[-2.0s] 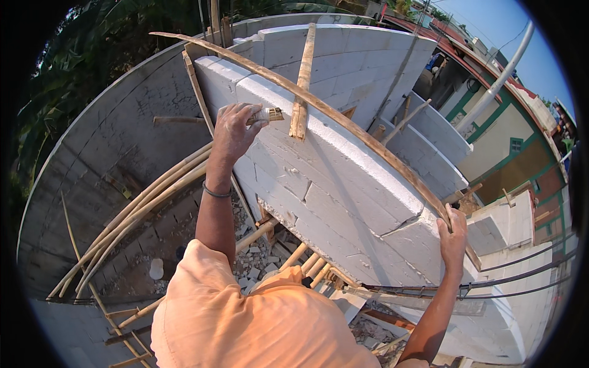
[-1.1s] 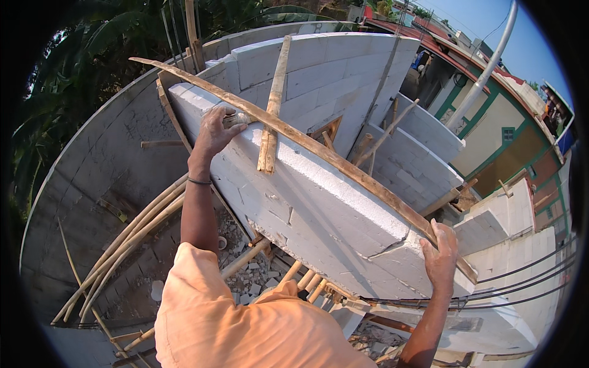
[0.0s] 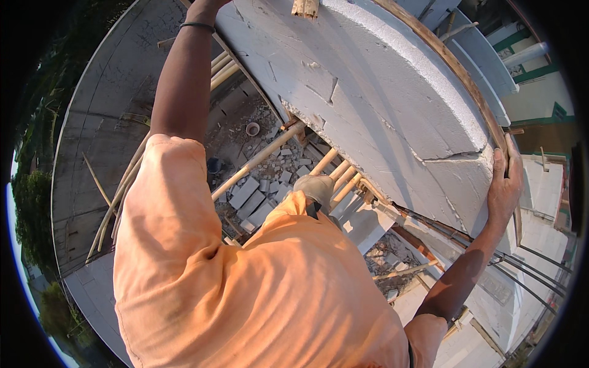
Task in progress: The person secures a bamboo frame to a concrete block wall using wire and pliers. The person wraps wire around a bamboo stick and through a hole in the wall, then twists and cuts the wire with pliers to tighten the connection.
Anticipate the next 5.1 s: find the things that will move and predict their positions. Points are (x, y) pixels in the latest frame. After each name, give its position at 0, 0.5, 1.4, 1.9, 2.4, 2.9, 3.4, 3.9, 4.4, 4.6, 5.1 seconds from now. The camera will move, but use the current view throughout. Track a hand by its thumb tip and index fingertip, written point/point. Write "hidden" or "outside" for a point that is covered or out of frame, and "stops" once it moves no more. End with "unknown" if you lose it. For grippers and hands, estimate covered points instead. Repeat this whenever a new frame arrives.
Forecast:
right hand: (499, 149)/(508, 137) (504, 151)/(511, 139) (489, 145)/(500, 129) (497, 134)/(501, 119) (497, 129)/(499, 114) (499, 133)/(500, 114) (494, 150)/(504, 141) (491, 164)/(503, 158) (492, 160)/(501, 154) (491, 148)/(509, 139) (485, 126)/(491, 134)

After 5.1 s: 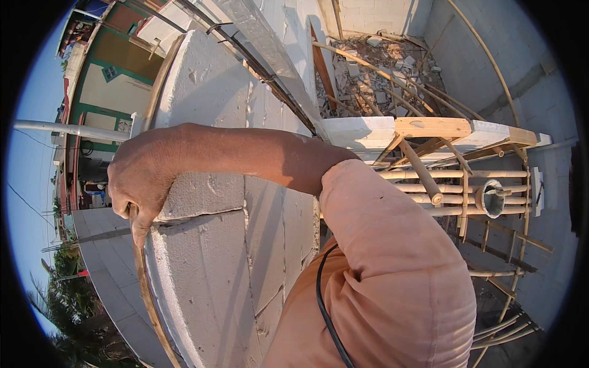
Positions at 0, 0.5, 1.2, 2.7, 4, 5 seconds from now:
left hand: (189, 367)/outside outside (175, 252)/(142, 262) (332, 133)/(320, 129) (324, 143)/(321, 148) (376, 131)/(374, 134)
right hand: (145, 242)/(144, 212) (162, 245)/(147, 214) (120, 198)/(108, 190) (453, 203)/(452, 205) (420, 196)/(425, 198) (447, 255)/(447, 256)

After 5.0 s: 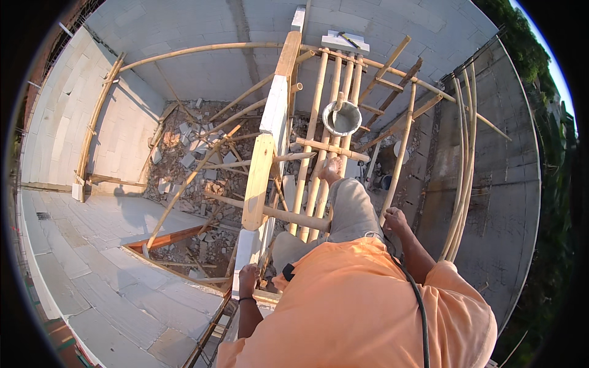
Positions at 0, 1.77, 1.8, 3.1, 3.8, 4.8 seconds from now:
left hand: (254, 266)/(256, 266) (280, 116)/(267, 109) (280, 117)/(267, 110) (314, 69)/(310, 73) (307, 50)/(308, 52) (347, 43)/(347, 48)
right hand: (385, 215)/(386, 212) (410, 177)/(409, 180) (410, 178)/(409, 180) (435, 33)/(435, 35) outside outside

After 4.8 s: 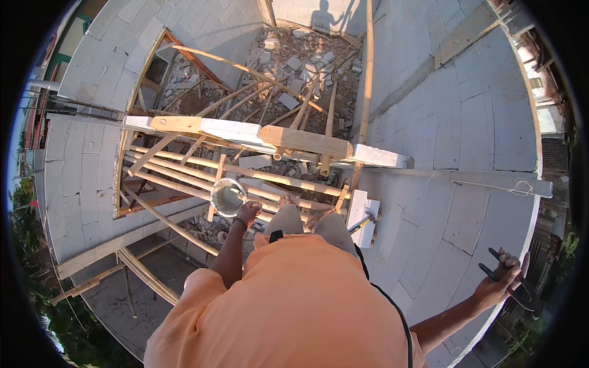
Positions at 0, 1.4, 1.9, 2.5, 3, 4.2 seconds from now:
black pliers with red marks: (507, 280) (289, 158) (284, 148) (230, 139) (170, 129) (67, 93)
left hand: (261, 206)/(260, 205) (248, 268)/(251, 266) (235, 280)/(238, 279) (231, 282)/(233, 282) (123, 223)/(126, 224) (86, 191)/(86, 194)
right hand: (518, 272)/(522, 254) (269, 156)/(270, 155) (276, 150)/(274, 147) (232, 145)/(231, 146) (165, 135)/(168, 133) (65, 106)/(67, 105)

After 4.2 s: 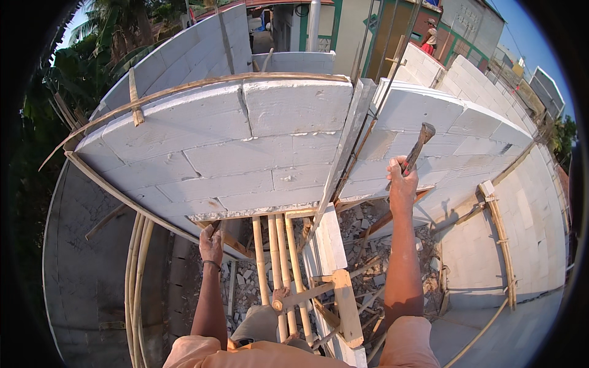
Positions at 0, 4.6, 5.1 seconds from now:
black pliers with red marks: (415, 152) hidden (168, 25)
left hand: (217, 232)/(210, 226) (145, 131)/(140, 118) (107, 112)/(112, 107)

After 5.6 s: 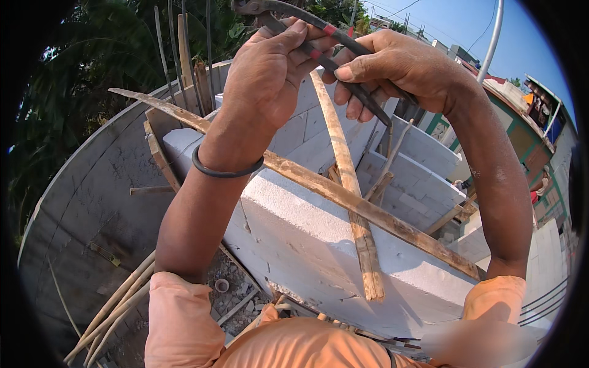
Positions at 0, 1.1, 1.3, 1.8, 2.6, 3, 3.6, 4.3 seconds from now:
black pliers with red marks: (315, 44) (365, 101) (366, 113) (352, 125) (352, 128) (349, 132) stops
left hand: (299, 26)/(313, 25) (251, 166)/(252, 155) (251, 170)/(255, 159) (250, 176)/(253, 159) (250, 181)/(254, 163) (249, 187)/(252, 171) (255, 180)/(250, 171) (257, 164)/(251, 167)
right hand: (341, 76)/(335, 76) (381, 112)/(378, 115) (377, 124)/(375, 127) (360, 135)/(361, 138) (359, 140)/(360, 142) (351, 142)/(353, 144) stops

